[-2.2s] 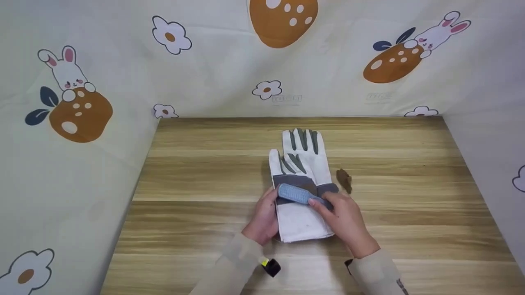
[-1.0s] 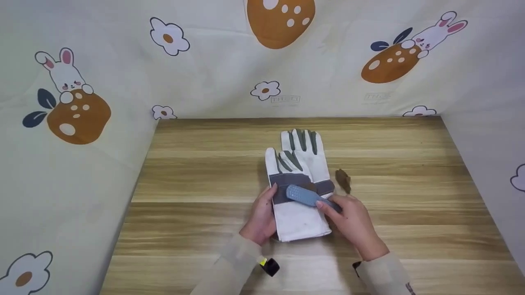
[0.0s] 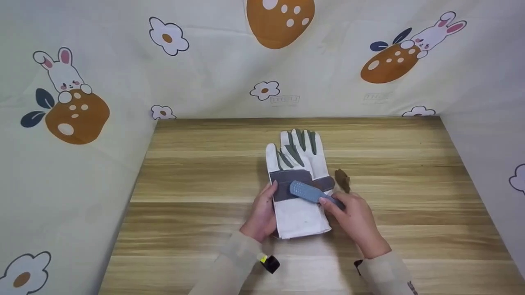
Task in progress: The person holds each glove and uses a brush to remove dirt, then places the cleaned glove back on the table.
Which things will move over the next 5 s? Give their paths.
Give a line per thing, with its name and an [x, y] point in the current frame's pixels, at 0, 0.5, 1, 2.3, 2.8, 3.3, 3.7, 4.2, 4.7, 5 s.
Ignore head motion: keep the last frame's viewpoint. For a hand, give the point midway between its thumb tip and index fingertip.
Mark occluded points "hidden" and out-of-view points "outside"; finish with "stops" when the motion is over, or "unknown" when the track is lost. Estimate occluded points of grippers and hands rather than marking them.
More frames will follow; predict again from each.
blue scrub brush: [316, 195] [315, 194] [319, 194] [320, 190] [307, 194] [317, 194] [324, 193] [325, 191] [322, 191] [330, 190]
right hand: [321, 203] [321, 202] [325, 203] [326, 198] [316, 202] [323, 202] [330, 203] [329, 201] [329, 201] [335, 200]

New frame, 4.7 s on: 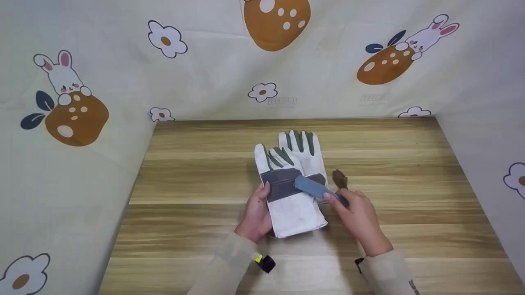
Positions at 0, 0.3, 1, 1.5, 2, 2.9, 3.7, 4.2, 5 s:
white work glove with grey palm patch: [287, 190] [286, 190] [290, 189] [291, 188] [290, 188] [289, 187] [279, 189] [277, 195] [279, 195]
blue scrub brush: [320, 191] [328, 190] [323, 190] [336, 191] [322, 190] [344, 189] [332, 198] [334, 197] [356, 192]
brown mud patch: [317, 181] [317, 181] [320, 180] [320, 180] [321, 181] [324, 190] [322, 185] [323, 184] [339, 177]
left hand: [269, 179] [268, 179] [273, 177] [274, 177] [272, 176] [272, 174] [263, 179] [267, 188] [267, 191]
right hand: [326, 201] [333, 200] [329, 201] [341, 200] [329, 201] [350, 200] [340, 207] [342, 207] [364, 204]

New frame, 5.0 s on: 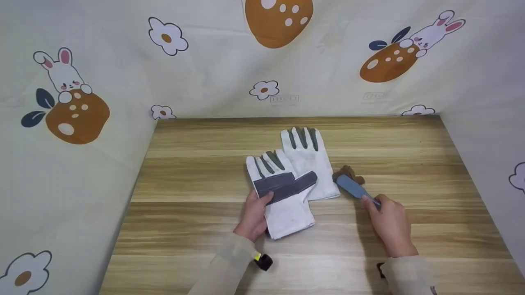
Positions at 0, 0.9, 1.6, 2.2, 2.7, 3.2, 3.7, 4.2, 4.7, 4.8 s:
white work glove with grey palm patch: [281, 193] [284, 191] [287, 192] [295, 190] [294, 188] [294, 188] [297, 189] [302, 187] stops
blue scrub brush: [358, 191] [363, 187] [358, 186] [352, 183] [351, 181] [345, 181] [340, 179] [334, 182] [341, 175] [344, 173]
left hand: [269, 190] [272, 183] [275, 185] [285, 192] [282, 190] [282, 189] [284, 190] stops
right hand: [366, 203] [372, 201] [362, 200] [353, 200] [351, 199] [347, 203] [341, 202] [333, 202] stops

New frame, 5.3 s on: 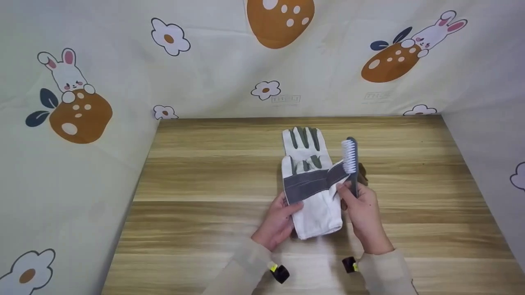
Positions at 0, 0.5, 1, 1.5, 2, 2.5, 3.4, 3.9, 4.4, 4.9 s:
white work glove with grey palm patch: [312, 194] [318, 196] [316, 198] [312, 196] [299, 190] stops
blue scrub brush: [352, 167] [345, 167] [330, 175] [323, 177] [338, 177] [339, 182] [323, 193] [324, 194] [323, 194] [314, 198]
left hand: [299, 196] [304, 196] [315, 201] [304, 198] [286, 197] [283, 194] [285, 188] [282, 191] [283, 183] [286, 182]
right hand: [335, 192] [330, 190] [319, 199] [315, 199] [328, 200] [331, 204] [328, 206] [328, 203] [324, 205] [318, 208]

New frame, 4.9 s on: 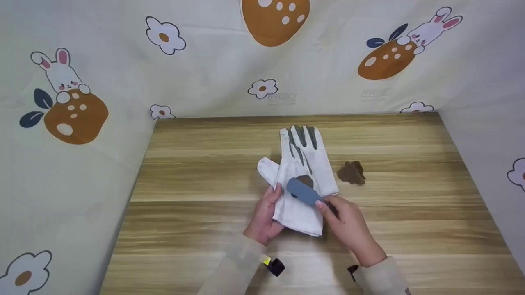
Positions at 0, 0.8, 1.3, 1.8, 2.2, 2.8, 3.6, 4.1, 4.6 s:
blue scrub brush: [311, 197] [316, 201] [311, 198] [314, 199] [316, 196] [310, 190] [320, 190] [307, 194] [317, 194]
right hand: [315, 207] [321, 208] [316, 206] [319, 205] [320, 203] [314, 196] [324, 196] [314, 199] [323, 200]

